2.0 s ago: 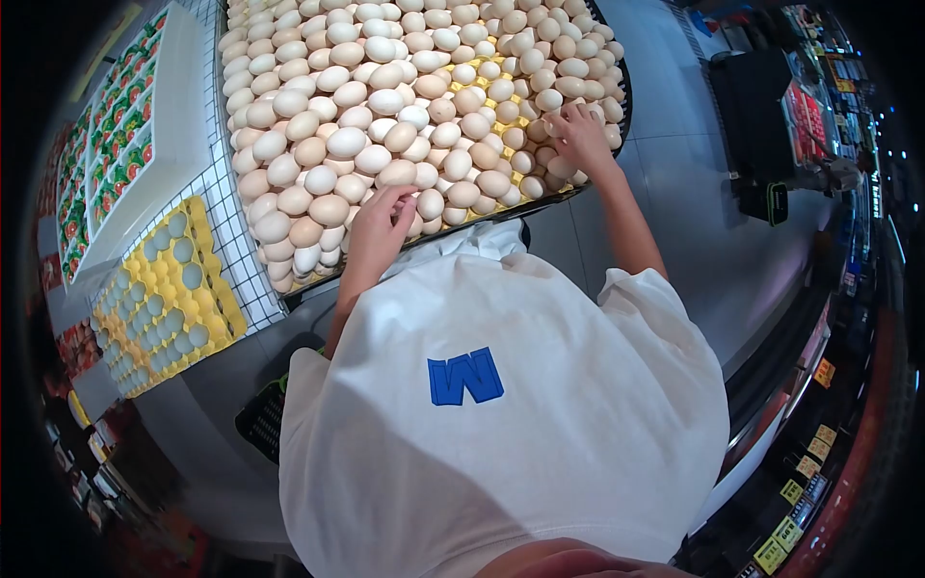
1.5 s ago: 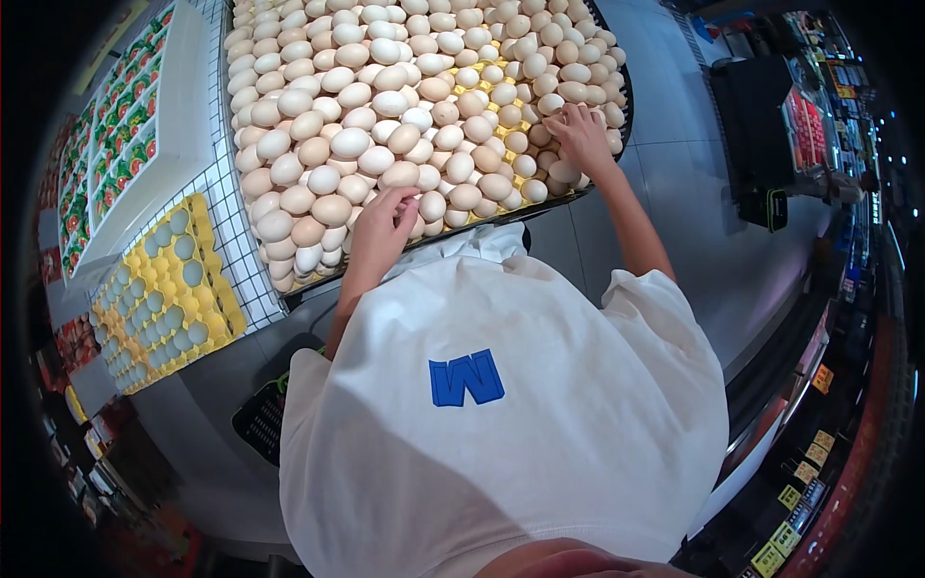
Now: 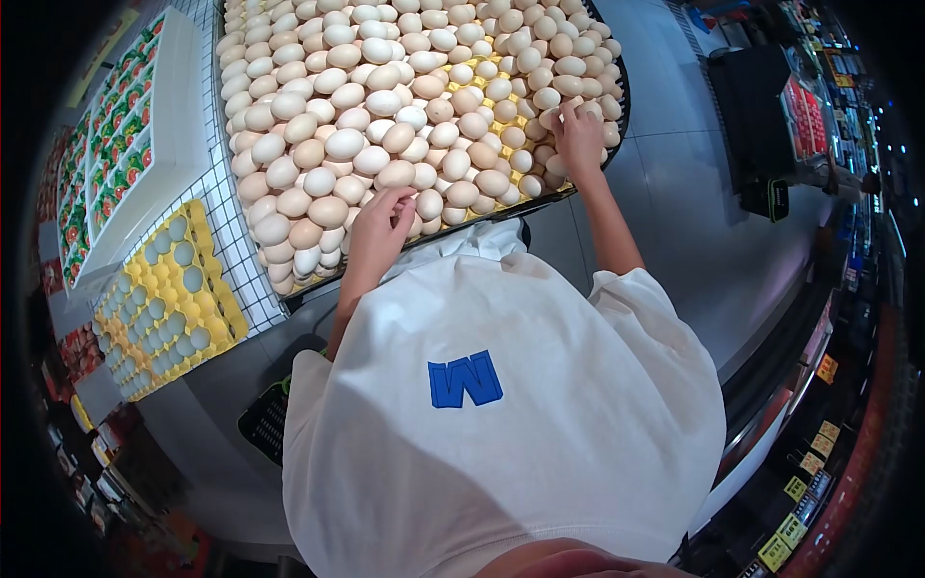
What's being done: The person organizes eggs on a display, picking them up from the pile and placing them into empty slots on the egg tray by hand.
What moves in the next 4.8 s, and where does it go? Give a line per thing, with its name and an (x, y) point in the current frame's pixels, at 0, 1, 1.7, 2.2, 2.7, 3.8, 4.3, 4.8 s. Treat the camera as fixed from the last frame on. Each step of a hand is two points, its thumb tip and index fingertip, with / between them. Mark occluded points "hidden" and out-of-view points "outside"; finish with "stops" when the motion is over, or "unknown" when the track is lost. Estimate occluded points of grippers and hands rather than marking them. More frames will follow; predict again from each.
cream egg: (551, 118) (551, 118) (570, 67) stops
beige egg: hidden hidden hidden (422, 136) (436, 134) (570, 146) (554, 143) (588, 113)
light brown egg: (395, 175) (395, 175) (395, 175) (395, 175) (392, 171) (399, 173) (467, 155) (530, 59)
left hand: (413, 204)/(411, 193) (414, 205)/(413, 195) (410, 205)/(409, 195) (405, 209)/(407, 199) (405, 193)/(409, 168) (409, 183)/(402, 156) (478, 163)/(468, 133) (546, 64)/(529, 43)
right hand: (551, 116)/(563, 116) (545, 129)/(558, 110) (501, 139)/(507, 120) (429, 154)/(420, 136) (448, 149)/(442, 126) (567, 148)/(570, 137) (555, 156)/(558, 149) (611, 123)/(610, 115)

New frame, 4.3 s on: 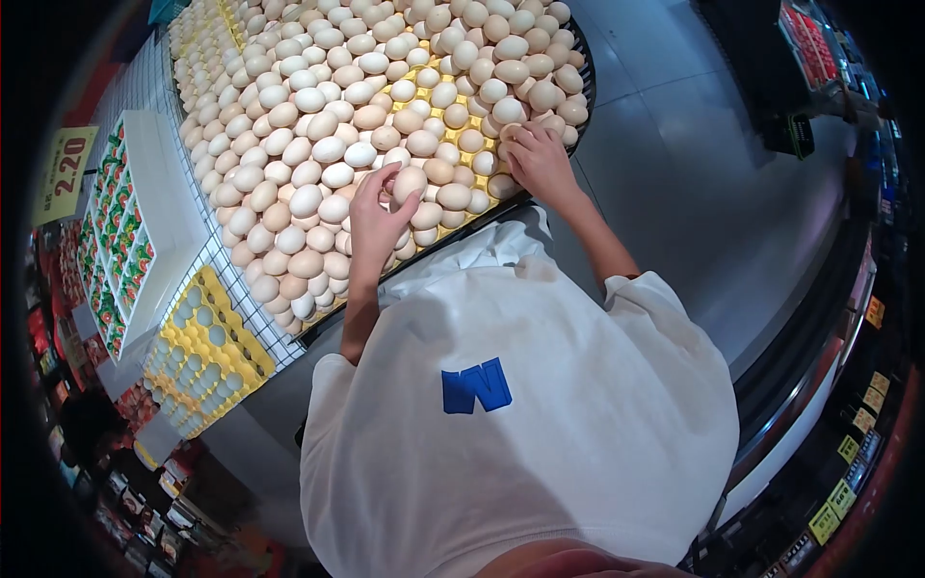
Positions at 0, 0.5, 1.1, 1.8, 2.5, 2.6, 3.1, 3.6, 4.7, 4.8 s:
beige egg: (513, 136) (542, 94) stops
light brown egg: (409, 184) (457, 57) (486, 38) stops
beige egg: hidden hidden hidden (336, 112) (406, 20) outside outside stops
left hand: (418, 192)/(401, 165) (469, 61)/(447, 44) (499, 43)/(485, 25) (354, 112)/(345, 98) (424, 20)/(399, 13) outside outside outside (315, 98)/(321, 80) (312, 101)/(318, 84)
right hand: (509, 155)/(510, 147) (561, 103)/(558, 94) (598, 62)/(595, 57) (576, 35)/(574, 33) stops

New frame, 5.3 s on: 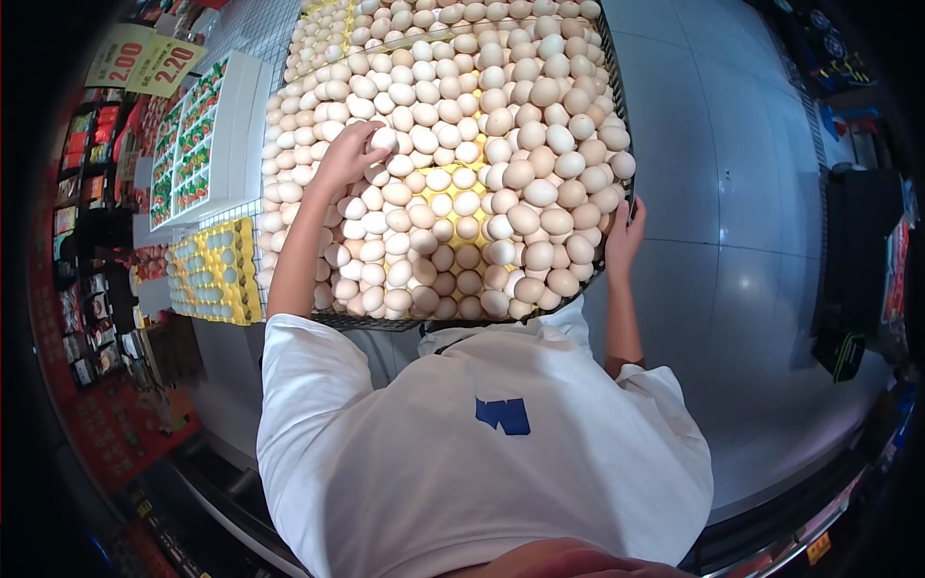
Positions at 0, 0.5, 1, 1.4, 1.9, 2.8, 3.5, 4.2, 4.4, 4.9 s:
off-white egg: (383, 139) (501, 24) (505, 36) (486, 56) stops
off-white egg: hidden hidden hidden (362, 84) (362, 83) (506, 54) (505, 53) (489, 78) stops
left hand: (386, 151)/(382, 127) (507, 26)/(494, 16) (512, 43)/(499, 26) (432, 76)/(426, 65) (368, 91)/(369, 77) (516, 53)/(499, 57) (516, 50)/(495, 48) (392, 83)/(392, 77) (358, 110)/(353, 102) (368, 109)/(369, 98)

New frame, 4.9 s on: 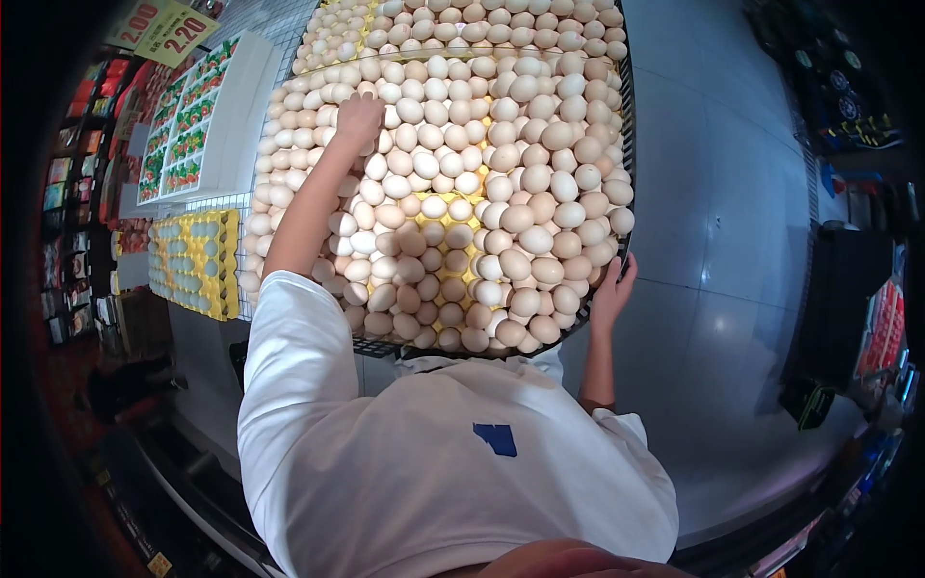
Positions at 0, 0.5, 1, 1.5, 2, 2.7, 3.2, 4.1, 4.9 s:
off-white egg: (370, 110) (451, 100) (519, 113) stops
white egg: hidden hidden hidden hidden (358, 143) (398, 129) (521, 133) stops
left hand: (373, 121)/(376, 109) (453, 106)/(446, 93) (532, 118)/(517, 104) (532, 114)/(512, 101) (456, 128)/(453, 117) (401, 138)/(395, 123) (533, 138)/(516, 125) (531, 141)/(514, 125) (523, 146)/(511, 122)

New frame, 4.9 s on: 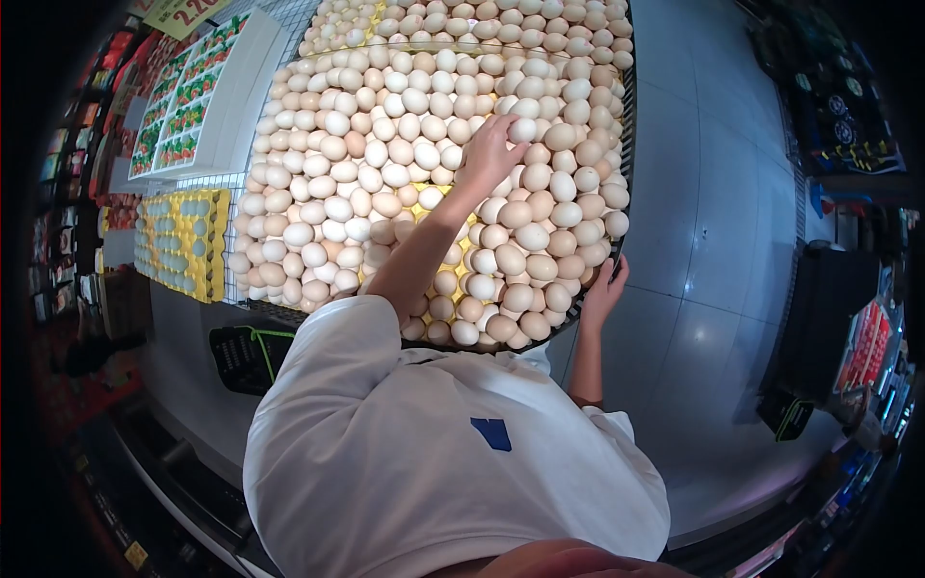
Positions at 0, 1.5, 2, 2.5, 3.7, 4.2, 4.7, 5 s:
cream egg: hidden (350, 110) (481, 87) (473, 71) (490, 84) stops
left hand: (527, 144)/(517, 120) (362, 117)/(343, 97) (490, 101)/(478, 78) (482, 72)/(483, 70) (493, 89)/(486, 77) (400, 68)/(393, 55) (360, 83)/(351, 69) (360, 84)/(344, 73)

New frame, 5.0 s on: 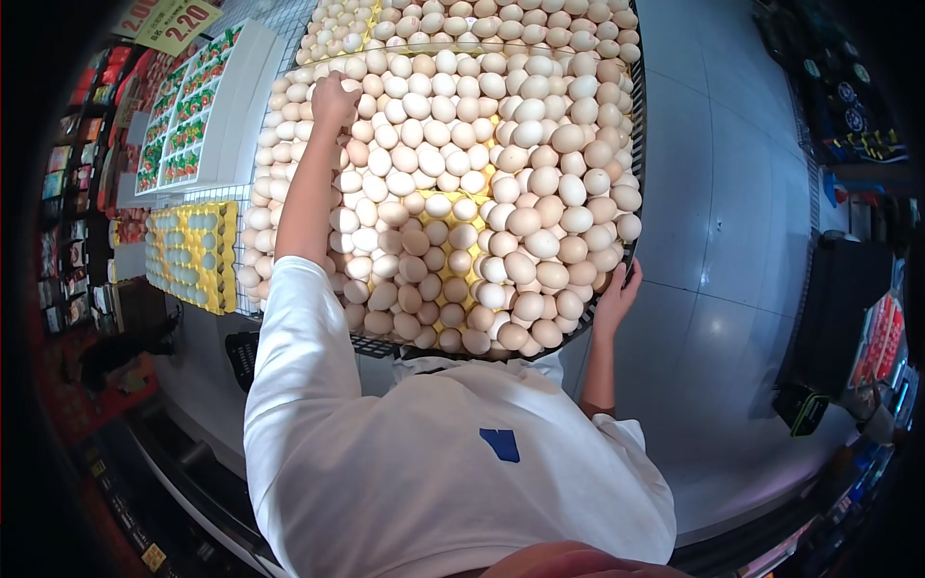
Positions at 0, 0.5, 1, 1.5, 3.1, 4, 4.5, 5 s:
pale pinkish egg: (350, 87) (467, 98) (491, 110) stops
left hand: (359, 91)/(342, 80) (476, 109)/(461, 88) (497, 119)/(492, 99) (501, 120)/(492, 99) (473, 141)/(483, 116) (486, 142)/(486, 122) (486, 139)/(484, 121) (472, 125)/(467, 110)

